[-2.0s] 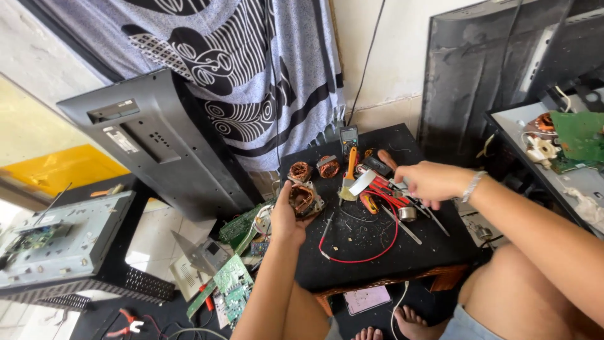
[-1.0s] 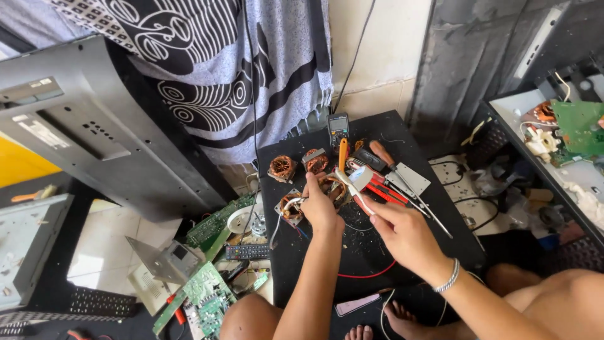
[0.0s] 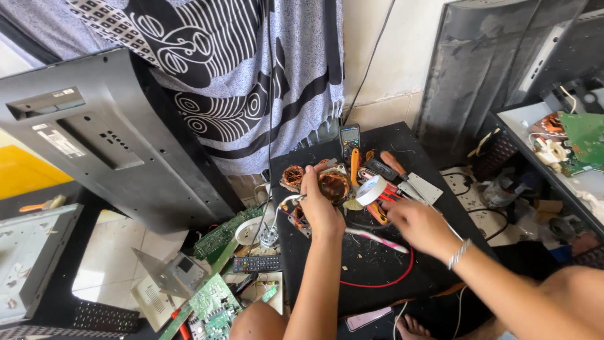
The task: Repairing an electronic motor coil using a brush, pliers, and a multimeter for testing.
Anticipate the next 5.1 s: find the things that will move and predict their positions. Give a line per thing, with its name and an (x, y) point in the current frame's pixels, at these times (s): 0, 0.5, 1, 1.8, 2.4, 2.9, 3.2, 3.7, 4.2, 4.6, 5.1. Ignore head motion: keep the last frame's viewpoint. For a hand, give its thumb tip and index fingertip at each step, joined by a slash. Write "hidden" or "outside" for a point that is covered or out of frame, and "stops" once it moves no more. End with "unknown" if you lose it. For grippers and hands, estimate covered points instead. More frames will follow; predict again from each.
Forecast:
copper-wound motor stator with wire leads: (332, 186) (330, 176) (340, 165) (323, 175) (331, 172) (332, 177) (332, 176) (336, 173) (370, 187) (374, 180) (333, 179)
red utility knife: (388, 196) (388, 196) (388, 196) (392, 188) (407, 154) (391, 180) (391, 177) (418, 163) (409, 182) (426, 170) (402, 178)
left hand: (306, 166)/(323, 164) (312, 161)/(315, 160) (325, 165)/(329, 158) (291, 166)/(322, 157) (326, 170)/(329, 159) (322, 169)/(320, 161) (326, 170)/(319, 158) (353, 180)/(332, 168) (377, 190)/(369, 180) (384, 192)/(354, 166) (333, 165)/(325, 172)
right hand: (391, 216)/(388, 218) (406, 187)/(402, 188) (417, 186)/(413, 189) (400, 202)/(403, 187) (406, 167)/(404, 154) (390, 187)/(389, 169) (385, 187)/(381, 167) (407, 171)/(409, 157) (381, 181)/(381, 170) (392, 175)/(385, 161) (374, 187)/(373, 192)

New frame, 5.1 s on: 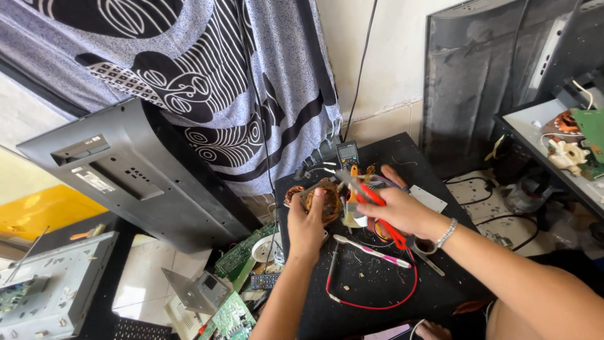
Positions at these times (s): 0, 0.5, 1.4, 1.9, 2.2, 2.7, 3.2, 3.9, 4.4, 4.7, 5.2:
red utility knife: (375, 202) (374, 174) hidden hidden hidden hidden (392, 232) (398, 206) (402, 187) (399, 181) (398, 181)
left hand: (319, 190)/(315, 196) (322, 175)/(324, 186) (322, 169)/(315, 180) (318, 172)/(312, 183) (318, 170)/(304, 186) (321, 177)/(320, 188) (321, 177)/(315, 187) (322, 179)/(321, 189) (324, 178)/(319, 188) (322, 177)/(308, 190) (324, 180)/(317, 190)
right hand: (362, 208)/(363, 212) (362, 173)/(355, 166) (351, 185)/(345, 186) (341, 184)/(344, 188) (341, 183)/(344, 188) (345, 186)/(344, 185) (343, 185)/(346, 188) (348, 175)/(348, 179) (349, 193)/(344, 190) (345, 193)/(337, 182) (343, 193)/(340, 183)

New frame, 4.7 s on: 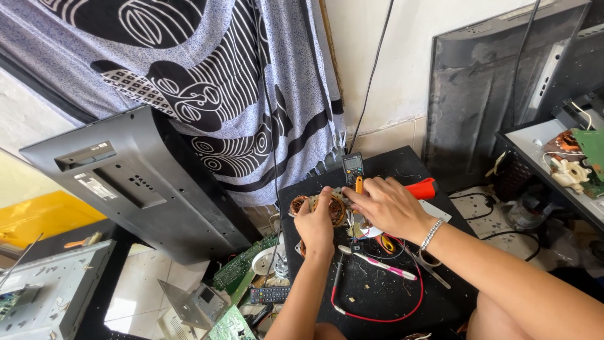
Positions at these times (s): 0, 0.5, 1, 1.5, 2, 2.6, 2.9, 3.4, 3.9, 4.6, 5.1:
red utility knife: (408, 192) (407, 192) (410, 191) (406, 193) (403, 187) (402, 225) (417, 209) (415, 211) (415, 212) (417, 215) hidden
left hand: (331, 187)/(316, 199) (333, 190)/(325, 199) (328, 190)/(328, 206) (331, 188)/(319, 197) (330, 191)/(316, 200) (333, 191)/(323, 198) (334, 191)/(322, 201) (331, 192)/(324, 203) (332, 192)/(320, 202) (330, 192)/(319, 202) (328, 191)/(312, 203)
right hand: (353, 203)/(345, 192) (352, 203)/(348, 193) (351, 202)/(348, 193) (347, 202)/(347, 195) (346, 201)/(344, 189) (364, 188)/(366, 196) (359, 200)/(344, 193) (361, 202)/(344, 198) (361, 200)/(344, 198) (360, 201)/(347, 200) (354, 202)/(352, 206)

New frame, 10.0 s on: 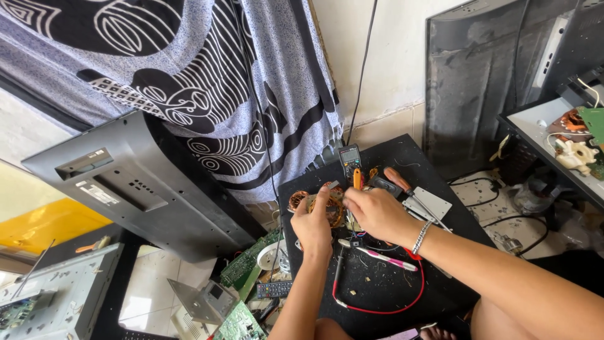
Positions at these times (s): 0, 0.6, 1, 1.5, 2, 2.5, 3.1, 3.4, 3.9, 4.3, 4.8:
red utility knife: (410, 252) (409, 254) (411, 258) (415, 241) (419, 225) (423, 208) hidden hidden hidden hidden hidden
left hand: (326, 189)/(320, 197) (327, 186)/(309, 198) (325, 186)/(312, 196) (327, 185)/(310, 197) (333, 189)/(320, 196) (335, 191)/(331, 202) stops
right hand: (350, 199)/(352, 208) (349, 199)/(348, 207) (349, 205)/(352, 211) (351, 203)/(352, 209) (357, 182)/(360, 187) (360, 198)/(359, 199) (356, 199)/(355, 197) (361, 182)/(360, 180) (355, 200)/(349, 198) (356, 190)/(352, 189) (358, 197)/(360, 192)

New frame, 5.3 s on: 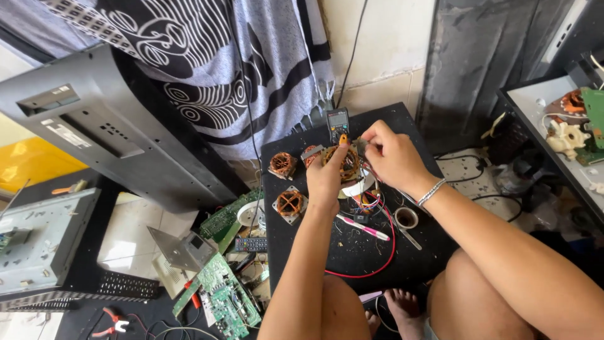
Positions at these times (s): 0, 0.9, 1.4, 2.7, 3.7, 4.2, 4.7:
copper-wound motor stator with wire leads: (342, 163) (334, 158) (346, 144) (341, 156) stops
red utility knife: (368, 151) (390, 146) (389, 138) (391, 203) stops
left hand: (342, 141)/(331, 155) (337, 148)/(327, 151) (337, 124)/(334, 133) (332, 132)/(336, 147) (330, 133)/(333, 146) stops
right hand: (369, 149)/(366, 140) (370, 141)/(365, 134) (378, 133)/(372, 125) (359, 139)/(360, 134) (355, 143)/(356, 137) stops

